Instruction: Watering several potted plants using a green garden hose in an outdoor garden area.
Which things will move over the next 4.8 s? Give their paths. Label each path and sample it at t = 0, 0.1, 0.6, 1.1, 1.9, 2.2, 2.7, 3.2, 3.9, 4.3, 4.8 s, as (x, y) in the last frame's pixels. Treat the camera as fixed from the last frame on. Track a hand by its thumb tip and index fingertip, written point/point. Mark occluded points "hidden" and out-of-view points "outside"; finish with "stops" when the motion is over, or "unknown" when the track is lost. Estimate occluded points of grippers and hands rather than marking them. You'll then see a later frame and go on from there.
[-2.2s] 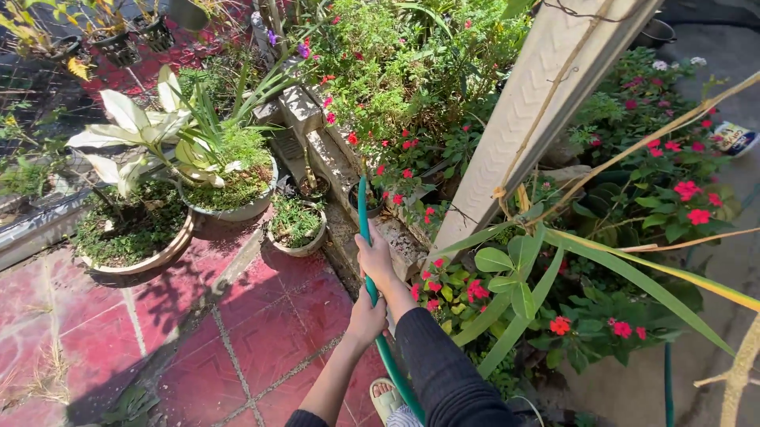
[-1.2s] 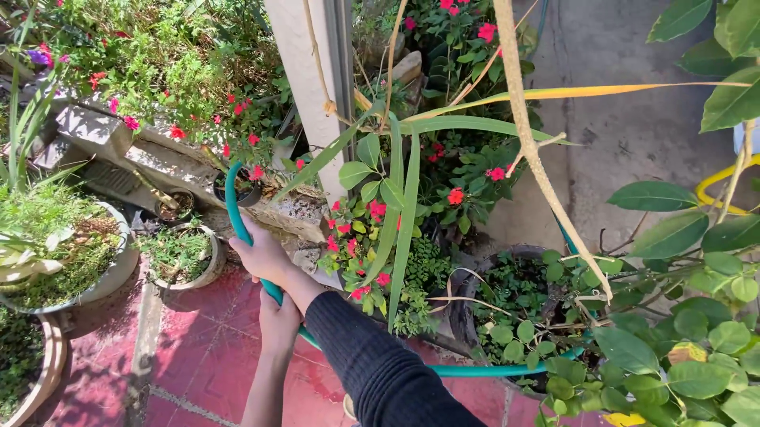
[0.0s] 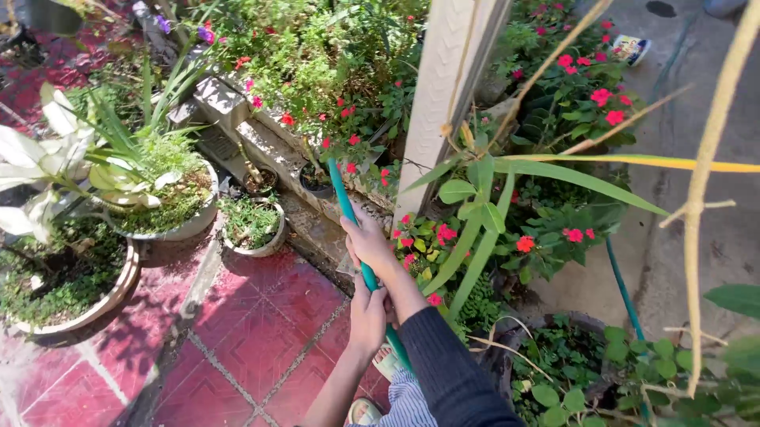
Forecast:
green garden hose: (369, 279) (393, 285) (489, 346) (517, 411) (533, 414) (587, 401) (749, 348) outside (747, 215) (711, 173) (586, 191)
left hand: (381, 284)/(378, 275) (400, 296)/(402, 288) (497, 359)/(525, 368) outside outside outside outside outside outside/(756, 208) outside (460, 242)/(473, 252)
right hand: (342, 219)/(342, 199) (362, 220)/(362, 195) (511, 349)/(503, 311) outside outside (658, 406)/(659, 422) (750, 391)/(746, 393) outside/(748, 400) outside (734, 192)/(726, 187) (617, 200)/(608, 190)

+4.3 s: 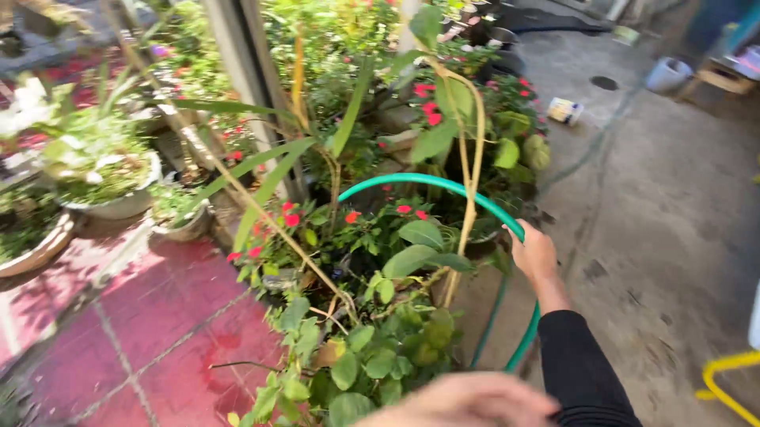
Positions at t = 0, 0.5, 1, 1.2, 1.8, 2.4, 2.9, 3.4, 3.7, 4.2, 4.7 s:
green garden hose: (493, 210) (381, 214) (351, 233) (329, 240) (257, 222) (146, 208) (99, 180) (40, 153) (56, 147) (72, 141) (72, 141)
left hand: outside/(539, 404) (280, 253)/(305, 268) (279, 219)/(298, 229) (273, 217)/(290, 228) (201, 181)/(220, 197) (116, 189)/(142, 202) (52, 156)/(82, 158) (14, 134)/(40, 139) (64, 149)/(86, 154) (74, 140)/(92, 145) (71, 143)/(85, 141)
right hand: (509, 228)/(507, 224) (407, 224)/(401, 214) (368, 250)/(366, 226) (413, 267)/(417, 242) (153, 355)/(168, 322) (162, 228)/(180, 231) (95, 186)/(125, 203) (19, 146)/(38, 160) (43, 139)/(54, 154) (60, 130)/(70, 141) (60, 130)/(70, 138)

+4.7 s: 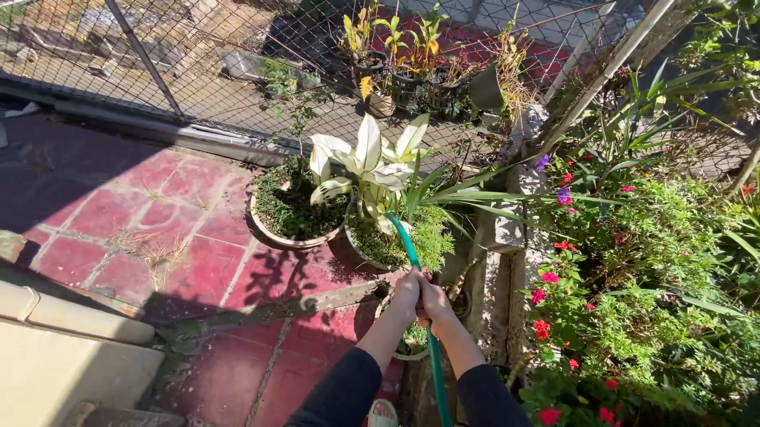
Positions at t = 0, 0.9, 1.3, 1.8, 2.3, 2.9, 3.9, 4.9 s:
green garden hose: (419, 279) (417, 281) (418, 280) (422, 280) (421, 275) (424, 275) (449, 274) (474, 259)
left hand: (415, 266)/(427, 273) (412, 270)/(424, 279) (414, 268)/(425, 278) (418, 267)/(428, 277) (419, 264)/(428, 271) (420, 263)/(429, 272) (444, 253)/(452, 264) (473, 241)/(481, 256)
right hand: (423, 271)/(422, 295) (422, 274)/(420, 297) (424, 274)/(421, 296) (427, 274)/(424, 295) (426, 272)/(425, 293) (429, 271)/(428, 295) (455, 261)/(448, 280) (480, 250)/(471, 261)

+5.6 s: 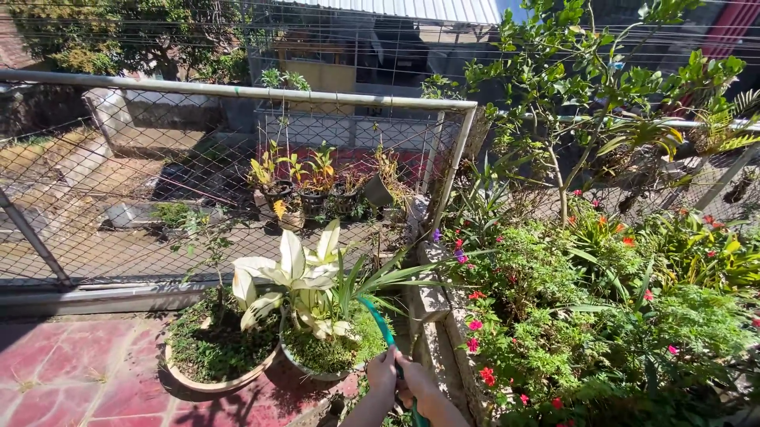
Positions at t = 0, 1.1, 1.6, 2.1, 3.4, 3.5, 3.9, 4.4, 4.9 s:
green garden hose: (395, 359) (400, 361) (398, 376) (401, 380) (402, 393) (402, 393) (404, 386) (412, 367) (414, 353)
left hand: (391, 345)/(400, 356) (394, 347)/(404, 356) (392, 357)/(399, 365) (395, 365)/(403, 372) (398, 374)/(402, 393) (399, 374)/(404, 393) (400, 369)/(406, 385) (406, 349)/(414, 362) (409, 338)/(418, 349)
right hand: (399, 350)/(401, 373) (403, 353)/(403, 378) (401, 364)/(400, 386) (406, 369)/(409, 395) (407, 380)/(411, 408) (407, 380)/(411, 408) (408, 377)/(412, 403) (415, 355)/(418, 380) (419, 342)/(422, 367)

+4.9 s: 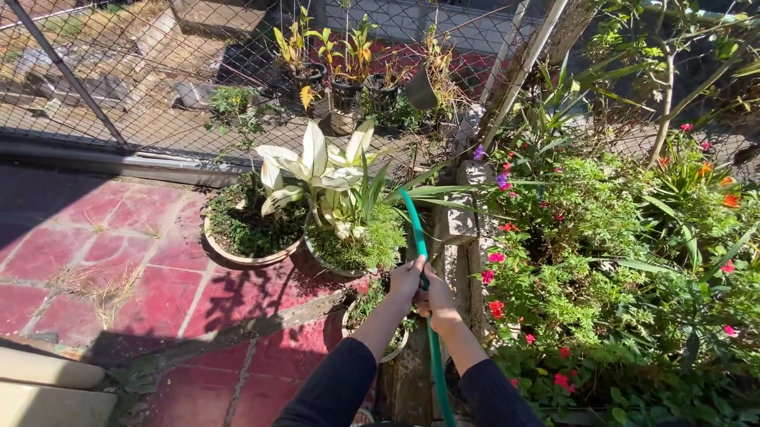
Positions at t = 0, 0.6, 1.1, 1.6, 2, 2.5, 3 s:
green garden hose: (423, 273) (393, 278) (380, 282) (377, 282) (378, 281) (380, 279) (375, 270)
left hand: (422, 257)/(430, 269) (389, 264)/(395, 275) (376, 267)/(382, 273) (374, 270)/(380, 274) (374, 269)/(381, 274) (377, 266)/(382, 267) (372, 258)/(380, 262)
right hand: (429, 264)/(427, 288) (397, 268)/(400, 292) (383, 273)/(386, 296) (381, 272)/(381, 294) (380, 273)/(385, 295) (383, 271)/(385, 292) (379, 263)/(381, 283)

